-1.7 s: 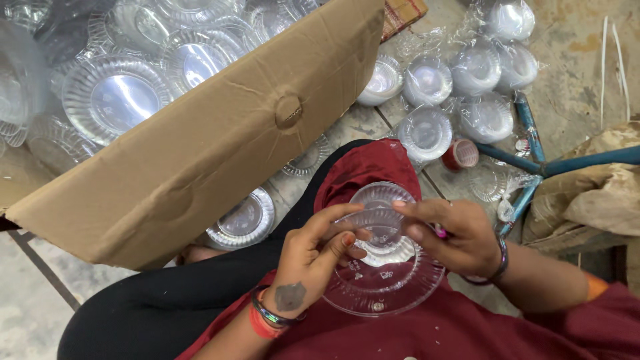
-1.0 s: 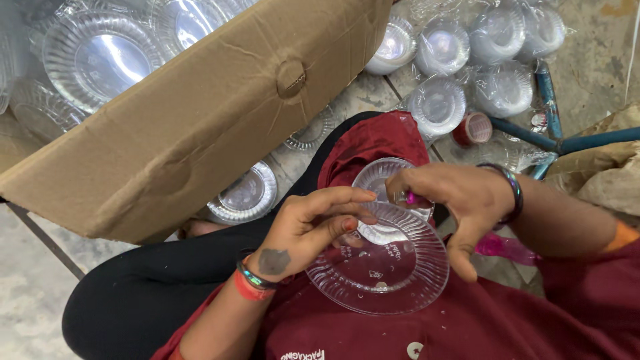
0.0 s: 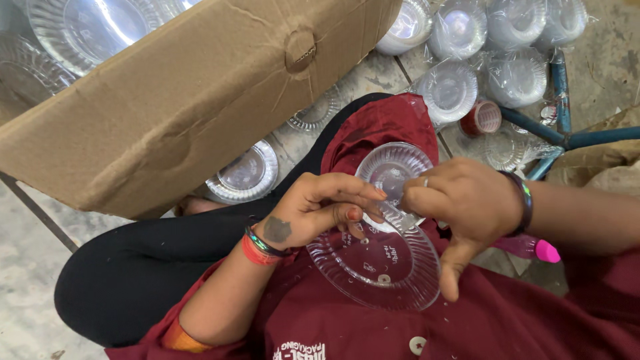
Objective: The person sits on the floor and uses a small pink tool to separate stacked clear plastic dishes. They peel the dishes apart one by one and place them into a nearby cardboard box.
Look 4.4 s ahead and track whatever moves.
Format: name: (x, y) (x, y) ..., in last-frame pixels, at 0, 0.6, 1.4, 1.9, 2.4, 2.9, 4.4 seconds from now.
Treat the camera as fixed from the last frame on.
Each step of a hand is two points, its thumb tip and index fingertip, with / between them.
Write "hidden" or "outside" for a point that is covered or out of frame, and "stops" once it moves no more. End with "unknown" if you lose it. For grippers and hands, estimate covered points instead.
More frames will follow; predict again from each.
pink utility knife: (412, 205) (414, 210) (462, 236) (433, 211) (447, 226) (467, 210) (416, 193)
clear plastic plate: (374, 257) (377, 263) (381, 254) (380, 259) (380, 254) (391, 222) (374, 242)
left hand: (360, 211)/(379, 192) (364, 218)/(384, 200) (363, 207)/(379, 185) (367, 212)/(385, 192) (365, 208)/(383, 189) (359, 191)/(367, 156) (362, 203)/(380, 183)
right hand: (458, 298)/(418, 208) (465, 306)/(425, 212) (466, 304)/(446, 235) (457, 308)/(424, 212) (443, 294)/(446, 225) (455, 237)/(442, 202) (460, 269)/(417, 190)

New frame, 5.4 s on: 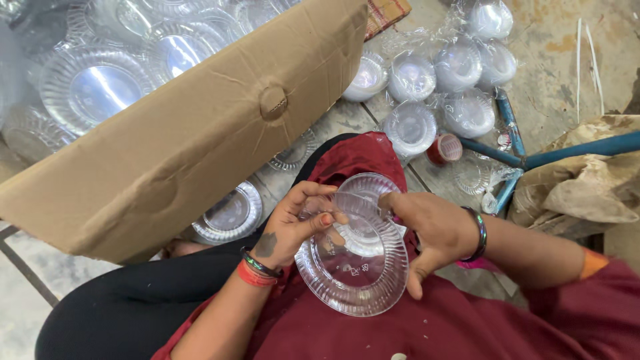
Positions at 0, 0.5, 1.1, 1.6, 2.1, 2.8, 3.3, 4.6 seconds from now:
pink utility knife: (396, 212) (405, 228) (339, 107) (323, 99) (323, 95) (320, 97) (326, 94) (320, 99)
clear plastic plate: (352, 254) (344, 235) (239, 146) (270, 156) (279, 136) (272, 150) (270, 146) (233, 201)
large cardboard box: (160, 95) (160, 95) (160, 95) outside outside outside outside outside
left hand: (327, 218)/(331, 190) (320, 203)/(318, 178) (207, 152)/(198, 145) (235, 154)/(232, 152) (256, 152)/(252, 151) (241, 169)/(233, 162) (235, 158)/(227, 142) (210, 202)/(204, 186)
right hand: (416, 293)/(388, 208) (395, 264)/(404, 220) (335, 110)/(328, 100) (307, 101)/(282, 77) (300, 93)/(279, 75) (298, 95)/(277, 79) (298, 88)/(278, 71) (296, 94)/(278, 80)

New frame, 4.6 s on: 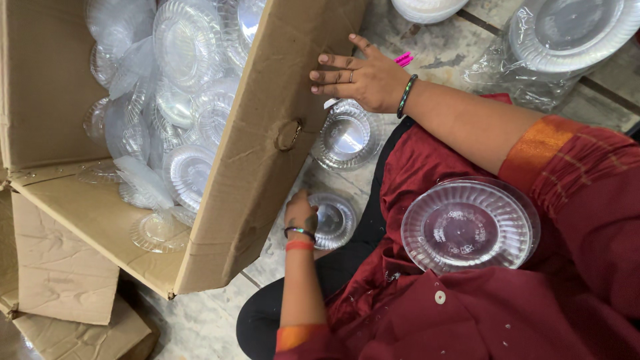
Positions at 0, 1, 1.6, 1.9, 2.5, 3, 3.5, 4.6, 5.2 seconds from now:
pink utility knife: (374, 79) (370, 80) (369, 87) (349, 111) (293, 128) (257, 59) (254, 61) (275, 44) (271, 44)
stack of clear plastic plates: (430, 3) (430, 3) (430, 3) (430, 3) (430, 3) outside outside outside outside
large cardboard box: (180, 110) (186, 97) (191, 99) (202, 97) (206, 94) (191, 72) (200, 78) (208, 131) (196, 133)
left hand: (317, 208)/(308, 195) (326, 191)/(303, 177) (351, 164)/(321, 145) (365, 162)/(329, 138) (290, 122)/(286, 109) (259, 62)/(245, 77) (260, 70)/(243, 83) (283, 48)/(254, 40) (273, 47)/(252, 38)
right hand: (340, 92)/(311, 92) (346, 92)/(314, 93) (347, 99)/(319, 95) (342, 115)/(324, 104) (394, 72)/outside outside outside (408, 11)/outside (371, 89)/(367, 79)

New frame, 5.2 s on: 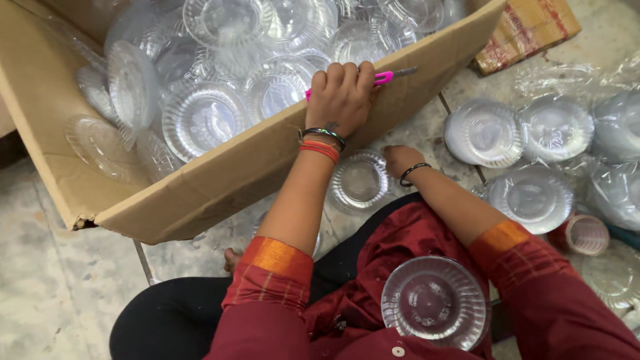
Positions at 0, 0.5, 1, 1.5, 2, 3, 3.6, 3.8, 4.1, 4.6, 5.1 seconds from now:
pink utility knife: (372, 80) (372, 80) (355, 85) (355, 81) (355, 81) (270, 283) (238, 269) (250, 261) (294, 208) (264, 172) (266, 180)
clear plastic plate: (359, 180) (388, 174) (386, 184) hidden hidden outside (320, 326) (329, 324) (362, 253) (335, 177) (343, 188)
large cardboard box: (235, 90) (235, 95) (286, 35) outside (250, 32) (184, 151) (184, 151) (184, 151) (184, 151) (195, 106) (190, 132)
left hand: (370, 82)/(364, 65) (370, 81)/(363, 66) (350, 96)/(339, 92) (366, 71)/(344, 75) (341, 95)/(344, 75) (296, 292)/(319, 262) (256, 274)/(279, 242) (269, 262)/(289, 234) (309, 219)/(320, 201) (276, 173)/(289, 170) (280, 181)/(293, 179)
right hand: (385, 162)/(384, 153) (401, 143)/(394, 139) (381, 142)/(377, 134) (385, 146)/(385, 141) (407, 166)/(404, 156) (380, 324)/(337, 316) outside/(388, 329) outside/(383, 329) (393, 293)/(389, 268) (346, 196)/(336, 188) (375, 227)/(378, 218)

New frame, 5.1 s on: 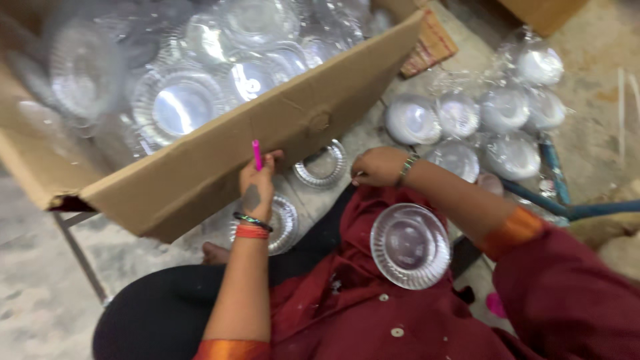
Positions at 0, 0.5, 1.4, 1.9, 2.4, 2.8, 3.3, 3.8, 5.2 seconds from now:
pink utility knife: (257, 155) (297, 168) (315, 174) (354, 197) (348, 194) (377, 187) (420, 196) (416, 221) (416, 218)
clear plastic plate: (410, 245) (424, 248) (426, 239) (409, 224) (375, 215) (376, 187) (372, 230) (348, 236) (348, 254)
left hand: (272, 154)/(282, 154) (310, 171)/(313, 166) (327, 179)/(332, 175) (363, 202)/(375, 204) (348, 199)/(348, 182) (365, 204)/(344, 166) (338, 191)/(337, 163) (311, 182)/(316, 154) (311, 194)/(323, 170)
right hand: (359, 186)/(358, 181) (419, 206)/(420, 201) (446, 200)/(438, 190) (436, 186)/(431, 177) (369, 209)/(364, 180) (400, 170)/(384, 166) (399, 195)/(390, 175) (388, 228)/(389, 179) (414, 296)/(409, 209)

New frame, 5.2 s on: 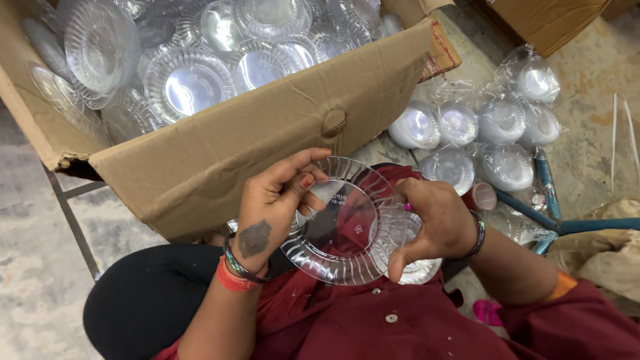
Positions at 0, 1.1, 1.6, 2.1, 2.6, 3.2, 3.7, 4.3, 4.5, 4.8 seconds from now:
pink utility knife: (407, 207) (423, 181) (422, 181) (416, 184) (414, 183) (410, 181) (404, 185) (411, 178) stops
clear plastic plate: (340, 220) (352, 191) (351, 198) (345, 192) (343, 188) (342, 176) (340, 173) (344, 173) (350, 180) (347, 175)
left hand: (309, 176)/(322, 153) (309, 160)/(313, 132) (310, 161)/(313, 133) (302, 158)/(304, 131) (301, 158)/(300, 129) (296, 157)/(290, 131) (292, 158)/(282, 133) (304, 159)/(293, 143) (312, 165)/(302, 143) (311, 167)/(295, 141)
right hand: (400, 281)/(401, 198) (405, 254)/(412, 166) (414, 258)/(400, 168) (394, 239)/(395, 169) (392, 245)/(404, 171) (378, 236)/(403, 167) (375, 218)/(395, 172) (388, 207)/(397, 171) (392, 225)/(401, 172) (391, 215)/(396, 167)

